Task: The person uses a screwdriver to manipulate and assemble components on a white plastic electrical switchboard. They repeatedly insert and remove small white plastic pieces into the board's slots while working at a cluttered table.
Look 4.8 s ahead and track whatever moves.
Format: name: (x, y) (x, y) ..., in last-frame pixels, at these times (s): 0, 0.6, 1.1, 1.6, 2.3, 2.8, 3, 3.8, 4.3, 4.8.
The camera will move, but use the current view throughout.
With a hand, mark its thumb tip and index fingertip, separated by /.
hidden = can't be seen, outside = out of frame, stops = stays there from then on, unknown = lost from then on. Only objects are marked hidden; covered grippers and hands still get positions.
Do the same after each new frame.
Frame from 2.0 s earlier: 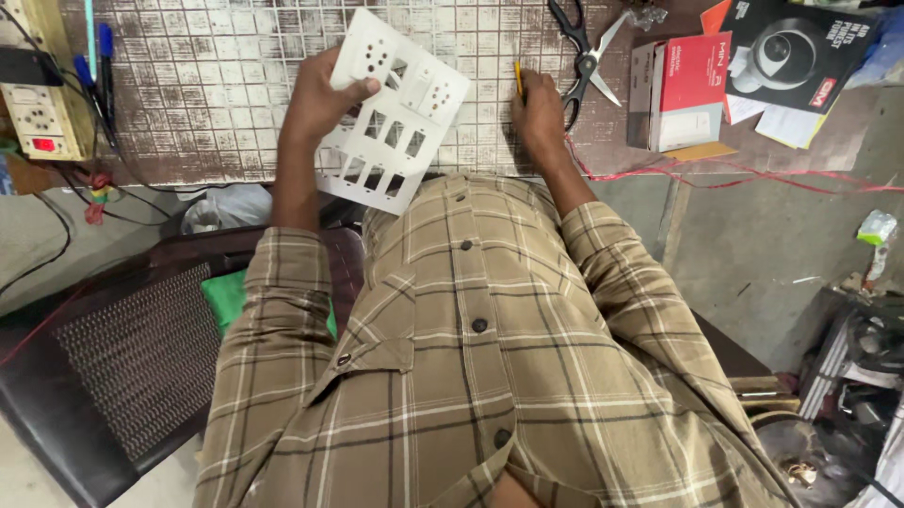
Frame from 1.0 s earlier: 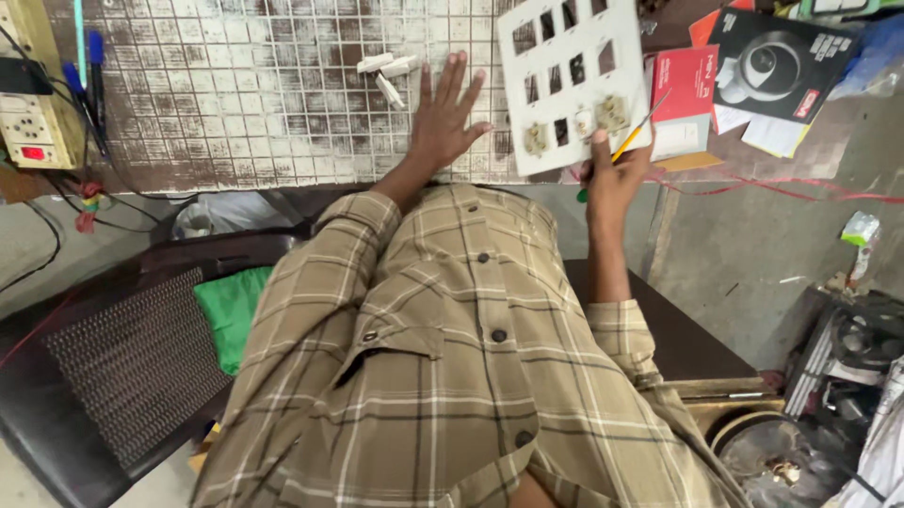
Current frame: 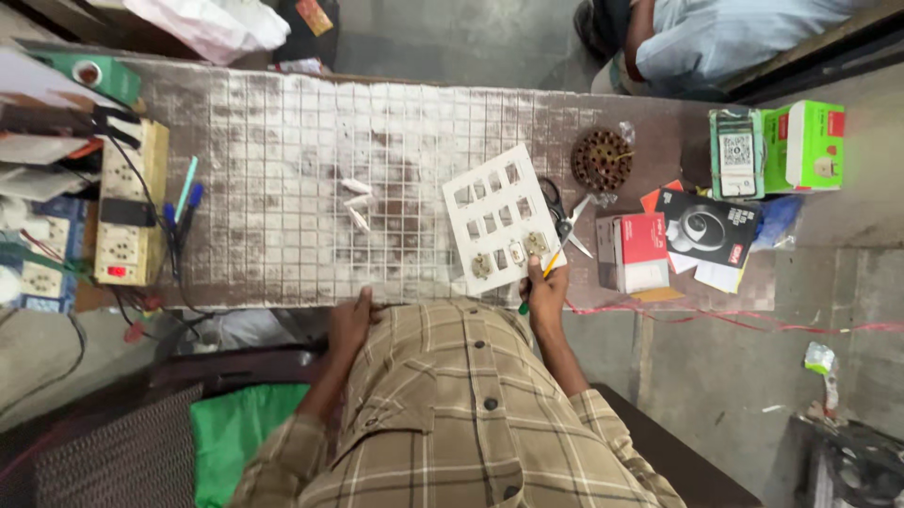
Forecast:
white plastic switchboard: (501, 219) (472, 201) (457, 191) (457, 105) (576, 156) (545, 165) (521, 151) (510, 186) (524, 257) (537, 259)
green screwdriver handle: (525, 303) (499, 306) (595, 255) (542, 303) (629, 302) (615, 296) (605, 305) hidden hidden hidden
screwdriver shaft with yellow sleeve: (552, 261) (530, 263) (637, 214) (525, 287) (689, 246) (656, 227) (635, 235) (558, 273) (609, 237) (615, 249)
left hand: (386, 297)/(376, 292) (461, 266)/(467, 242) (452, 256)/(456, 237) (458, 191)/(452, 168) (529, 231)/(531, 210) (509, 233)/(513, 205) (496, 233)/(499, 203) (503, 241)/(515, 219) (522, 270)/(505, 214) (509, 228)/(501, 208)
right hand: (535, 257)/(541, 254) (517, 261)/(515, 260) (629, 227)/(625, 218) (514, 289)/(516, 277) (650, 239)/(653, 208) (638, 241)/(628, 211) (627, 250)/(610, 225) (558, 273)/(554, 248) (584, 237)/(580, 245) (620, 265)/(609, 232)

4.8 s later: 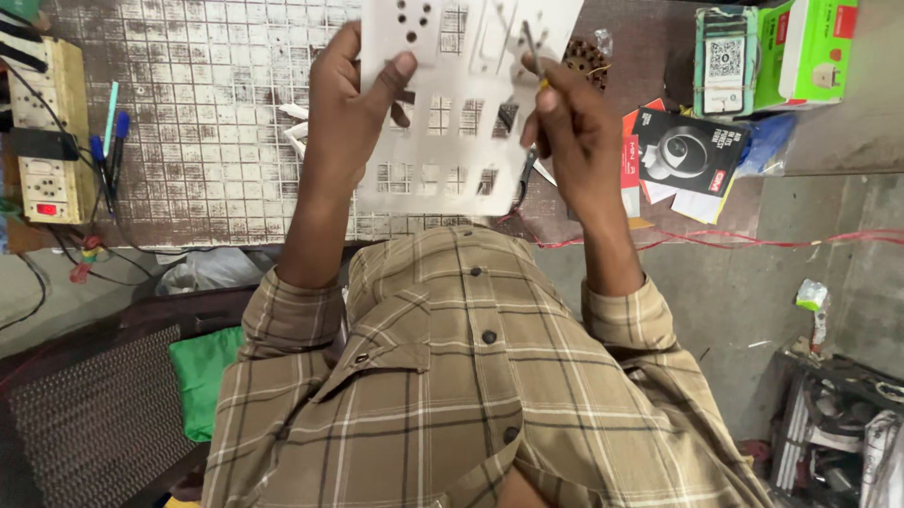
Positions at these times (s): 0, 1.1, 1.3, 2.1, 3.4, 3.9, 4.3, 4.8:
white plastic switchboard: (455, 96) (487, 126) (484, 128) (523, 97) (482, 111) (415, 156) (416, 180) (420, 179)
screwdriver shaft with yellow sleeve: (540, 73) (547, 92) (545, 97) (602, 96) hidden hidden hidden hidden
left hand: (413, 54)/(406, 35) (481, 49)/(499, 9) (485, 41)/(513, 19) (529, 13)/outside (499, 55)/(512, 31) (412, 117)/(412, 101) (414, 142)/(410, 136) (419, 144)/(422, 146)
right hand: (546, 89)/(533, 54) (551, 110)/(544, 68) (554, 119)/(545, 79) (606, 130)/(624, 87) (554, 127)/(536, 75) (447, 147)/(433, 132) (439, 155)/(433, 147) (441, 159)/(436, 150)

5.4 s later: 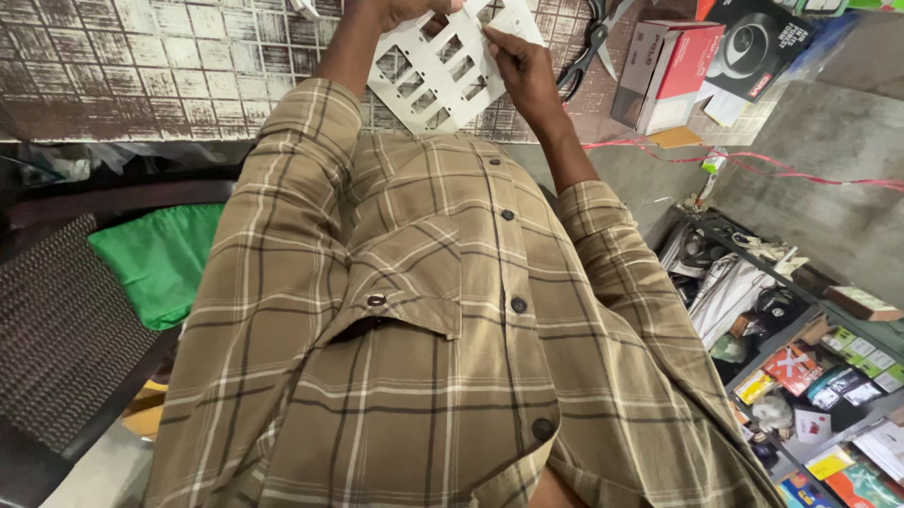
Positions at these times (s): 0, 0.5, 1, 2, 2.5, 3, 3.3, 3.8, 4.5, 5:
green screwdriver handle: hidden hidden hidden hidden hidden hidden (522, 124) (534, 89) (544, 81) hidden
screwdriver shaft with yellow sleeve: hidden hidden hidden hidden hidden hidden (516, 73) (508, 57) (510, 52) (501, 46)
right hand: (490, 47)/(484, 28) (492, 49)/(484, 32) (490, 48)/(482, 30) (487, 39)/(472, 25) (481, 38)/(471, 15) (479, 22)/(472, 4) (501, 48)/(492, 49) (521, 90)/(517, 57) (525, 72)/(532, 61) (522, 77)/(514, 58)

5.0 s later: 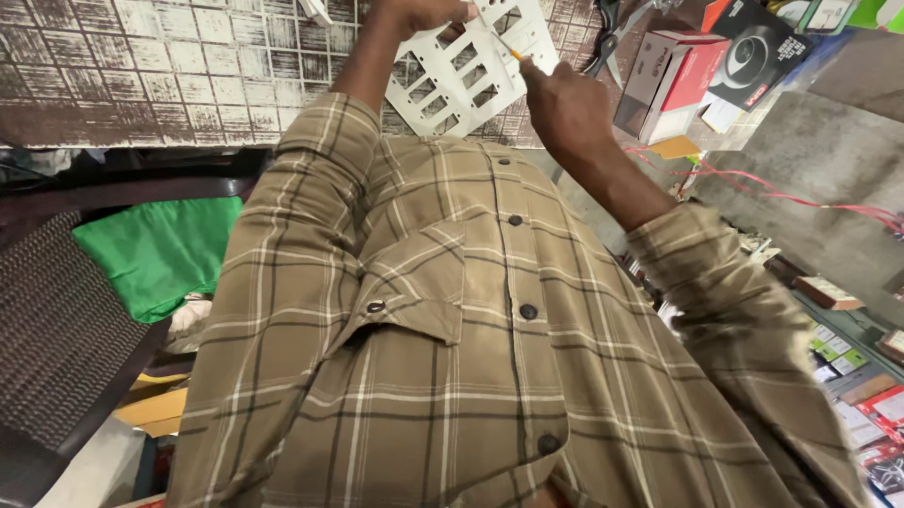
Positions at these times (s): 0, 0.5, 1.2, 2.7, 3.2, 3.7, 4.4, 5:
white plastic switchboard: (463, 63) (468, 67) (466, 69) (494, 43) (494, 43) (494, 43) (516, 82) (483, 60)
green screwdriver handle: hidden hidden hidden (546, 51) (546, 51) (546, 51) (579, 97) (596, 121)
left hand: (475, 10)/(473, 19) (482, 16)/(478, 30) (477, 14)/(472, 12) (490, 66)/outside (677, 167)/(662, 46) (680, 138)/(663, 69) (548, 46)/outside (479, 28)/outside
right hand: (535, 84)/(527, 64) (525, 84)/(521, 65) (545, 72)/(524, 35) (539, 69)/(561, 15) (685, 164)/(708, 147) (714, 152)/(720, 107) (577, 98)/(580, 78) (589, 108)/(593, 87)

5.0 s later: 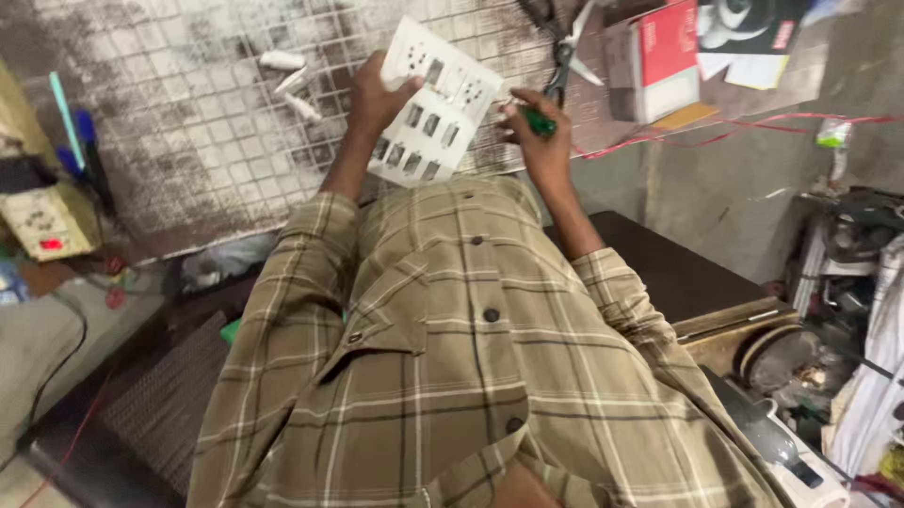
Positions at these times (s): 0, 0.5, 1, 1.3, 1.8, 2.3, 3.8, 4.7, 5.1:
white plastic switchboard: (431, 106) (442, 99) (440, 86) (449, 99) (451, 116) stops
green screwdriver handle: (537, 121) (477, 70) (461, 128) (536, 90) (607, 69) (585, 69) (585, 71) (576, 81) (571, 96)
screwdriver shaft with yellow sleeve: hidden (466, 95) (496, 85) (517, 78) (509, 24) outside (488, 19) (485, 11) (510, 37)
left hand: (417, 83)/(394, 60) (436, 77)/(410, 54) (433, 64)/(410, 48) (440, 61)/(410, 28) (478, 14)/(490, 12) outside (459, 10)/outside outside (495, 16)/(508, 8)
right hand: (510, 113)/(513, 95) (456, 81)/(460, 107) (467, 131)/(471, 127) (515, 87)/(511, 75) (581, 56)/(577, 51) (596, 68)/(588, 48) (633, 59)/(589, 65) (562, 94)/(564, 69) (548, 95)/(572, 73)

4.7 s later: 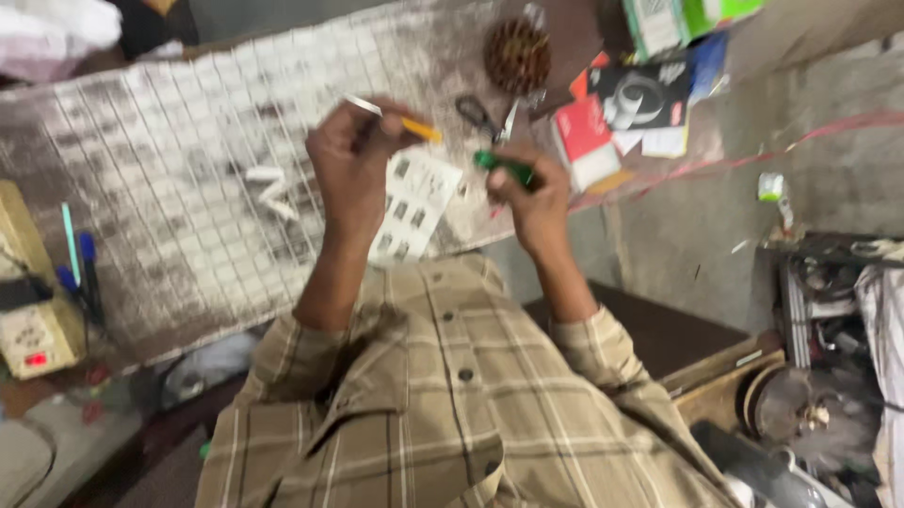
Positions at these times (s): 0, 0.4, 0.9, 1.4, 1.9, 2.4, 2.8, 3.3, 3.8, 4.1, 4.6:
white plastic switchboard: (410, 205) (410, 205) (410, 205) (397, 192) (389, 216) stops
green screwdriver handle: (506, 167) (499, 179) (468, 197) (490, 194) (466, 205) (463, 197) hidden hidden hidden hidden hidden
screwdriver shaft with yellow sleeve: (412, 127) (437, 142) (442, 159) (465, 176) (445, 191) (441, 186) hidden hidden hidden hidden hidden
left hand: (397, 120)/(406, 112) (418, 129)/(429, 123) (436, 145)/(439, 143) (366, 145)/(353, 138) (392, 172)/(372, 151) (392, 174)/(389, 165) (387, 178)/(388, 173) (386, 177)/(387, 171) (390, 171)/(392, 173) stops
right hand: (492, 178)/(491, 159) (479, 180)/(493, 161) (475, 176)/(466, 187) (481, 195)/(478, 178) (460, 209)/(452, 186) (453, 196)/(458, 184) (441, 194)/(424, 177) (423, 188)/(407, 173) (418, 184)/(402, 168) stops

